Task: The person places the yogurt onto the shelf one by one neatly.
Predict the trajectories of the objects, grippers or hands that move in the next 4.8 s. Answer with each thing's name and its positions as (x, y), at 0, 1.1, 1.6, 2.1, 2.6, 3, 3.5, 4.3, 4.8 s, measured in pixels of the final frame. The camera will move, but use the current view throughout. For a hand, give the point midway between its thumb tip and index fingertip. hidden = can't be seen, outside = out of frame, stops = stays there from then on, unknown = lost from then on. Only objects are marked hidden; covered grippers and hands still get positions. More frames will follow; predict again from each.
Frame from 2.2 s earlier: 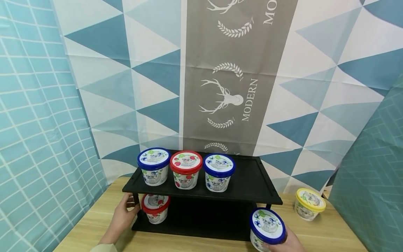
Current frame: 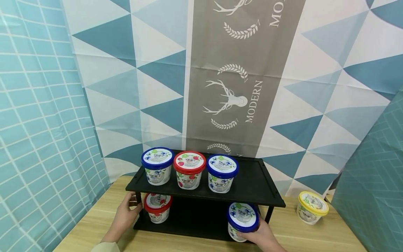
blue-lidded yogurt cup: (242, 223) (229, 219) (225, 219) (221, 218) (216, 216) (211, 215) (206, 213) (202, 211) (198, 211)
right hand: (240, 221) (227, 216) (224, 217) (220, 217) (215, 214) (210, 212) (205, 210) (200, 208) (196, 207)

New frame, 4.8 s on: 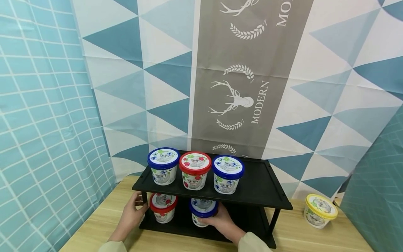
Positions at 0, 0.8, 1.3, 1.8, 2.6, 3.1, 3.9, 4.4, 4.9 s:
blue-lidded yogurt cup: (203, 211) (199, 212) (196, 212) (194, 212) (193, 212) (193, 211) stops

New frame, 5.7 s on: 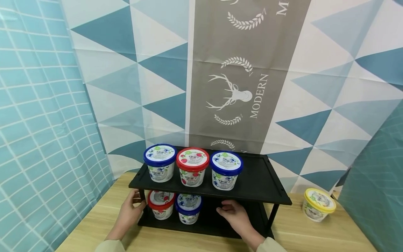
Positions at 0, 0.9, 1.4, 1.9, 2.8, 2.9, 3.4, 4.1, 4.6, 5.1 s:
right hand: (216, 208) (259, 215) (292, 222) (323, 224) (331, 222) (331, 221) (326, 215) (316, 207) (315, 207) (318, 211)

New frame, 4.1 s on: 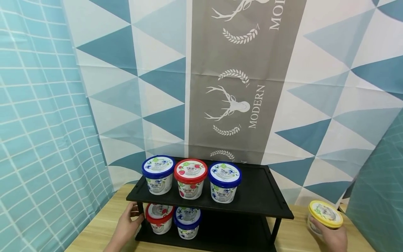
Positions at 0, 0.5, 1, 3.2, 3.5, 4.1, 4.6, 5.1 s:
yellow-lidded yogurt cup: (323, 218) (323, 218) (324, 222) (316, 244) (313, 244) (305, 245) (302, 248) (295, 248)
right hand: (322, 220) (321, 220) (325, 225) (310, 247) unknown

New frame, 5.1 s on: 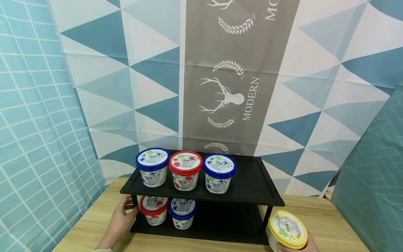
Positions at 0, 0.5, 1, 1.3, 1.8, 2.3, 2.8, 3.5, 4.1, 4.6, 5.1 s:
yellow-lidded yogurt cup: (286, 234) (280, 232) (273, 233) (269, 232) (261, 231) (254, 228) (247, 225) (237, 222) (229, 218) (225, 216) (220, 215)
right hand: (277, 234) (271, 233) (265, 233) (261, 232) (253, 231) (246, 228) (240, 225) (236, 221) (228, 218) (223, 216) (218, 215)

